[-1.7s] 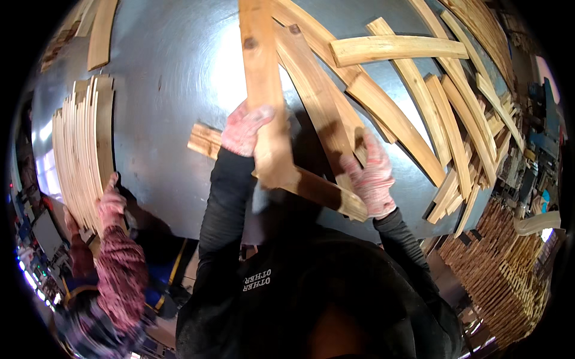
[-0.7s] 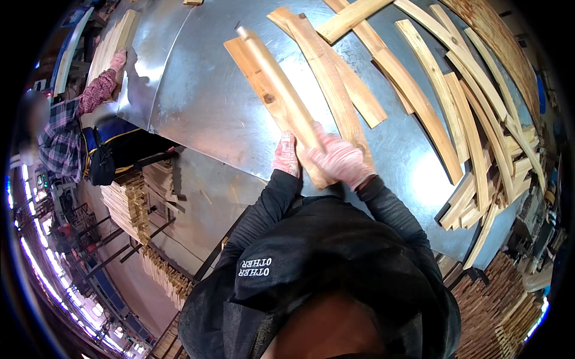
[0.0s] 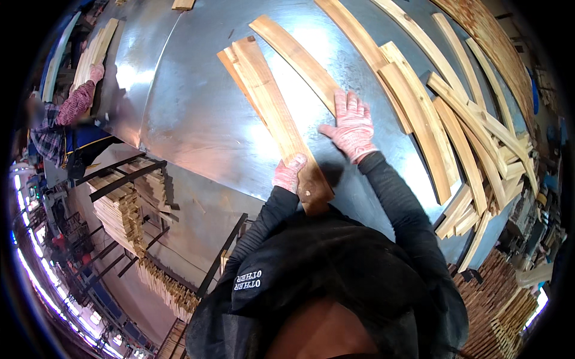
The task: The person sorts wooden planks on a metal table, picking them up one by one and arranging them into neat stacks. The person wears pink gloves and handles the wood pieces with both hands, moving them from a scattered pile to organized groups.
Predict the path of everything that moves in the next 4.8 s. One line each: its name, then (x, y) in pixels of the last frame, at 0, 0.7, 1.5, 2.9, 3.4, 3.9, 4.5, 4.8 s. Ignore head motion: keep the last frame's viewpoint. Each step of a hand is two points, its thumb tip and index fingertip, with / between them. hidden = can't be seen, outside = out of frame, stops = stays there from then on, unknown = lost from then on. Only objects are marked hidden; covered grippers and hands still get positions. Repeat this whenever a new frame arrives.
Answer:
wooden plank with dark knot: (256, 106) (220, 103) hidden (211, 118) (215, 103) (218, 103) (223, 125) (223, 125)
pale wooden plank: (262, 106) (228, 100) hidden (215, 117) (220, 104) (223, 106) (227, 124) (227, 124)
tan wooden plank with knot: (280, 121) (244, 110) (244, 110) (220, 116) (223, 105) (227, 108) (231, 124) (231, 124)
light wooden plank: (301, 65) (260, 53) hidden (225, 117) (229, 106) (232, 110) (231, 126) (231, 126)
long pale wooden plank: hidden outside outside (296, 116) (235, 121) (237, 119) (237, 127) (237, 127)
broad pale wooden plank: (422, 43) (422, 43) (352, 6) (286, 101) (283, 93) (241, 124) (235, 125) (235, 125)
reddish wooden plank: (368, 52) (368, 52) (368, 52) (368, 52) (368, 52) (368, 52) (294, 121) (313, 111)
tan wooden plank: (420, 127) (420, 127) (420, 127) (420, 127) (420, 127) (401, 149) (253, 116) (253, 116)
yellowish wooden plank: (427, 103) (427, 103) (427, 103) (427, 103) (427, 103) (427, 103) (343, 74) (327, 114)
left hand: (300, 156)/(298, 151) (289, 135)/(284, 122) outside (229, 143)/(208, 129) (239, 149)/(205, 129) (248, 149)/(211, 127) (312, 130)/(301, 123) (319, 129)/(306, 116)
right hand: (325, 124)/(339, 95) (304, 100)/(298, 85) (381, 52)/(392, 29) (280, 159)/(286, 139) (269, 142)/(288, 114) (382, 150)/(404, 124) (364, 127)/(380, 103) (324, 159)/(334, 130)

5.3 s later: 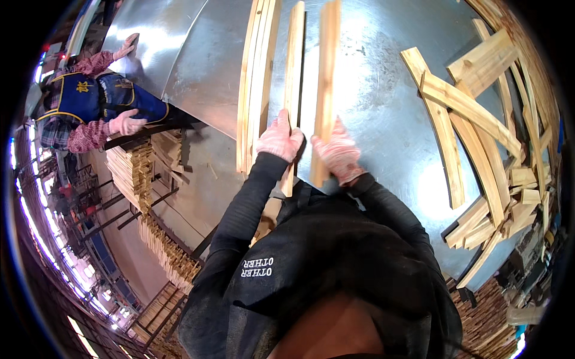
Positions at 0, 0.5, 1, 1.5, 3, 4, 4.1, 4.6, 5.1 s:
reddish wooden plank: (326, 90) (297, 72) hidden hidden hidden hidden hidden hidden hidden
yellowish wooden plank: (293, 94) (292, 71) hidden hidden hidden hidden hidden hidden hidden
yellowish plank with small knots: (441, 124) (441, 124) (441, 124) (441, 124) (441, 124) (441, 124) (441, 124) (432, 120) (421, 61)
wooden plank with streaked grain: (473, 109) (480, 116) (432, 129) (390, 113) (342, 85) stops
pair of tan wooden planks: (485, 162) (485, 162) (484, 150) (469, 134) (401, 109) outside outside outside outside
left hand: (291, 129)/(271, 106) (308, 153)/(290, 121) (397, 181)/(402, 166) (384, 159)/(390, 151) (358, 158)/(375, 157) (282, 61)/(279, 53) (259, 17)/(251, 16) outside (387, 87)/(400, 92)
right hand: (312, 138)/(331, 115) (439, 104)/(450, 82) (484, 162)/(501, 146) (471, 191)/(492, 162) (402, 126)/(373, 110) (418, 119)/(429, 106) (418, 117)/(433, 104) (422, 125)/(452, 111) (429, 67)/(440, 65)

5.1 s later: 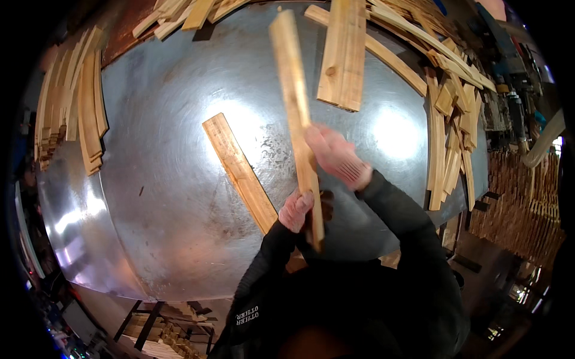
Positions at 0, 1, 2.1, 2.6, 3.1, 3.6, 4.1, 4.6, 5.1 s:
yellowish plank with small knots: (299, 126) (238, 184) (253, 200) (238, 208) (241, 232) stops
wooden plank with streaked grain: (243, 175) (232, 196) (248, 204) (231, 209) (235, 234) stops
knotty wooden plank: (334, 49) (342, 146) (264, 199) (247, 207) (247, 227) stops
wooden plank with jagged end: (354, 54) (363, 150) (364, 185) (344, 177) (332, 170) (353, 177) (319, 185) (309, 162) (313, 157)
smooth wooden plank: (436, 139) (436, 139) (436, 139) (436, 139) (429, 143) (432, 195) (381, 162) (314, 197) (312, 178)
brown-streaked wooden plank: hidden hidden hidden hidden hidden (444, 184) (362, 162) stops
tan wooden plank: (376, 48) (376, 48) (376, 48) (376, 48) (376, 48) (376, 48) (376, 48) (337, 54) (337, 140)
left hand: (295, 196)/(306, 179) (278, 231)/(251, 230) (285, 226)/(249, 222) (278, 254)/(243, 249) (342, 223)/(335, 217) (363, 223)/(356, 220) (342, 228)/(333, 226) (355, 231)/(344, 220) (346, 211)/(335, 202)
right hand: (310, 132)/(317, 110) (367, 202)/(368, 188) (381, 204)/(358, 202) (347, 208)/(339, 200) (424, 159)/(441, 152) (451, 219)/(427, 213) (389, 174)/(377, 169) (362, 103)/(377, 83) (381, 186)/(362, 179)

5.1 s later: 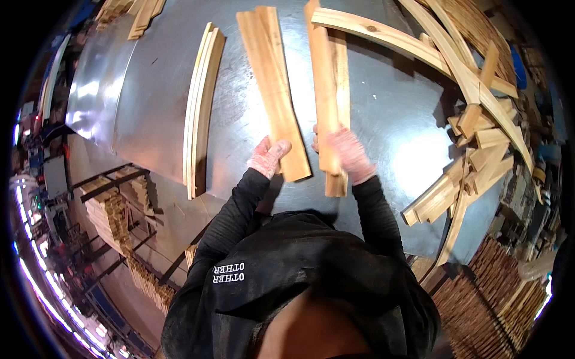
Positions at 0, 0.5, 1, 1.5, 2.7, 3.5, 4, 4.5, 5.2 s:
wooden plank with jagged end: (279, 76) (240, 90) (161, 83) (155, 86) (161, 72) (156, 76) (153, 81) stops
smooth wooden plank: (271, 97) (247, 101) (164, 83) (159, 87) (164, 73) (161, 76) (157, 81) stops
tan wooden plank: (325, 90) (257, 102) (167, 82) (165, 87) (167, 74) (164, 77) (160, 82) stops
pale plank with dark knot: (395, 38) (312, 31) (376, 29) (217, 89) (211, 106) stops
light wooden plank: hidden hidden (312, 11) (312, 11) (170, 74) (166, 75) (165, 82) stops
light wooden plank: hidden hidden hidden (419, 83) (399, 90) (170, 73) (171, 81) stops
honey-colored wooden plank: hidden hidden (360, 39) (360, 39) (360, 39) (360, 39) (370, 53) (284, 86) (266, 83)
tan plank with end knot: hidden hidden hidden hidden (448, 81) (448, 81) (448, 81) (442, 80) (378, 70)
left hand: (287, 144)/(286, 135) (264, 152)/(261, 139) (165, 132)/(150, 131) (219, 151)/(185, 129) (164, 127)/(149, 117) (165, 132)/(145, 112) (252, 84)/(239, 61) (290, 124)/(288, 118) (297, 106)/(282, 86)
right hand: (331, 134)/(319, 123) (375, 62)/(381, 32) (376, 83)/(389, 82) (237, 144)/(239, 137) (399, 111)/(389, 94) (168, 111)/(172, 105) (359, 46)/(388, 52) (435, 58)/(450, 47) (401, 33)/(423, 34)

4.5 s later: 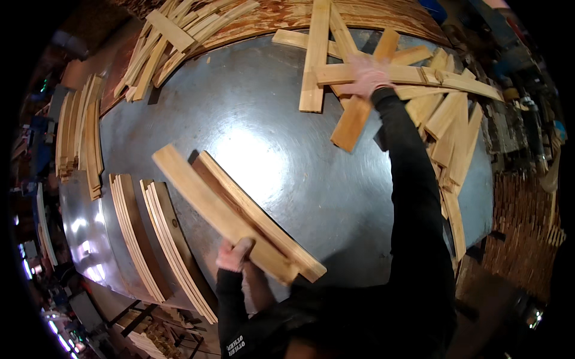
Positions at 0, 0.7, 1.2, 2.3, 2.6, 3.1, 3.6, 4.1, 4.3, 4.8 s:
honey-colored wooden plank: (223, 215) (206, 225) (213, 233) stops
straight-grained wooden plank: (315, 54) (310, 35) (295, 179) (144, 239) (146, 240) (128, 238) hidden hidden hidden hidden
tan plank with end knot: (364, 94) (301, 129) (340, 209) (154, 231) (155, 243) (152, 252) stops
pale knotty wooden plank: hidden hidden hidden (282, 86) (282, 86) (246, 78) (280, 198) (223, 246) stops
broad light wooden plank: hidden hidden hidden hidden hidden hidden (360, 88) (361, 83) (349, 90) (216, 231)
wooden plank with large end knot: hidden hidden hidden hidden hidden (380, 113) (380, 113) (381, 115) (381, 120) (219, 175)
left hand: (247, 241)/(245, 234) (242, 227)/(221, 216) (304, 188)/(305, 180) (164, 278)/(142, 273) (163, 278)/(135, 268) (166, 253)/(138, 248) (274, 197)/(252, 177) (356, 133)/(327, 101) (342, 136)/(336, 123) (225, 269)/(259, 239)
right hand: (341, 83)/(350, 57) (296, 80)/(319, 62) (323, 178)/(307, 180) (275, 193)/(276, 168) (299, 125)/(296, 98) (278, 87)/(278, 59) (291, 217)/(304, 204) (361, 159)/(389, 134) (372, 162)/(395, 141) (230, 206)/(224, 194)

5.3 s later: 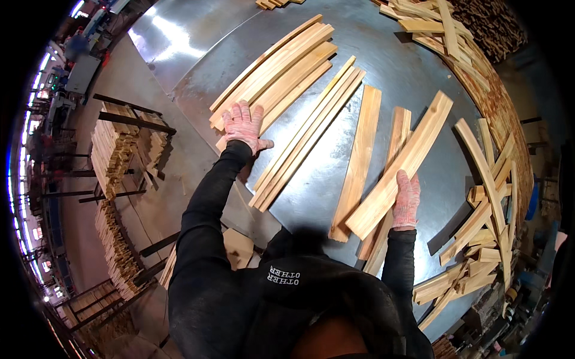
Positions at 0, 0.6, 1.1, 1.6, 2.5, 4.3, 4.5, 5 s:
yellowish plank with small knots: (301, 135) (301, 135) (301, 135) (301, 135) (301, 135) (300, 81) (296, 84) (289, 90)
wooden plank with streaked grain: (297, 129) (297, 129) (297, 129) (297, 129) (297, 129) (299, 76) (294, 79) (286, 85)
knotty wooden plank: (306, 138) (306, 138) (306, 138) (306, 138) (306, 138) (302, 86) (298, 89) (291, 96)
wooden plank with jagged end: (259, 61) hidden hidden (259, 57) (272, 55) hidden hidden hidden
pale plank with dark knot: (312, 141) (312, 141) (312, 141) (312, 141) (312, 141) (304, 94) (301, 96) (294, 101)
honey-colored wooden plank: (358, 163) (358, 163) (358, 163) (358, 163) (358, 163) (358, 163) (360, 148) (294, 106)
broad light wooden plank: (277, 106) (266, 91) (277, 92) (277, 86) (289, 65) hidden hidden hidden
wooden plank with large end knot: (403, 164) (378, 165) (372, 151) (372, 151) (372, 151) (372, 151) (376, 155) (300, 113)
left hand: (265, 137)/(252, 102) (242, 102)/(227, 64) (251, 106)/(234, 83) (237, 94)/(228, 74) (262, 109)/(249, 77) (288, 121)/(287, 83) (282, 121)/(282, 82) (275, 133)/(265, 93)
right hand: (402, 172)/(405, 165) (369, 182)/(380, 176) (308, 137)/(337, 112) (249, 105)/(281, 106) (260, 97)/(273, 93) (291, 132)/(315, 127) (335, 175)/(376, 178) (332, 147)/(367, 144)

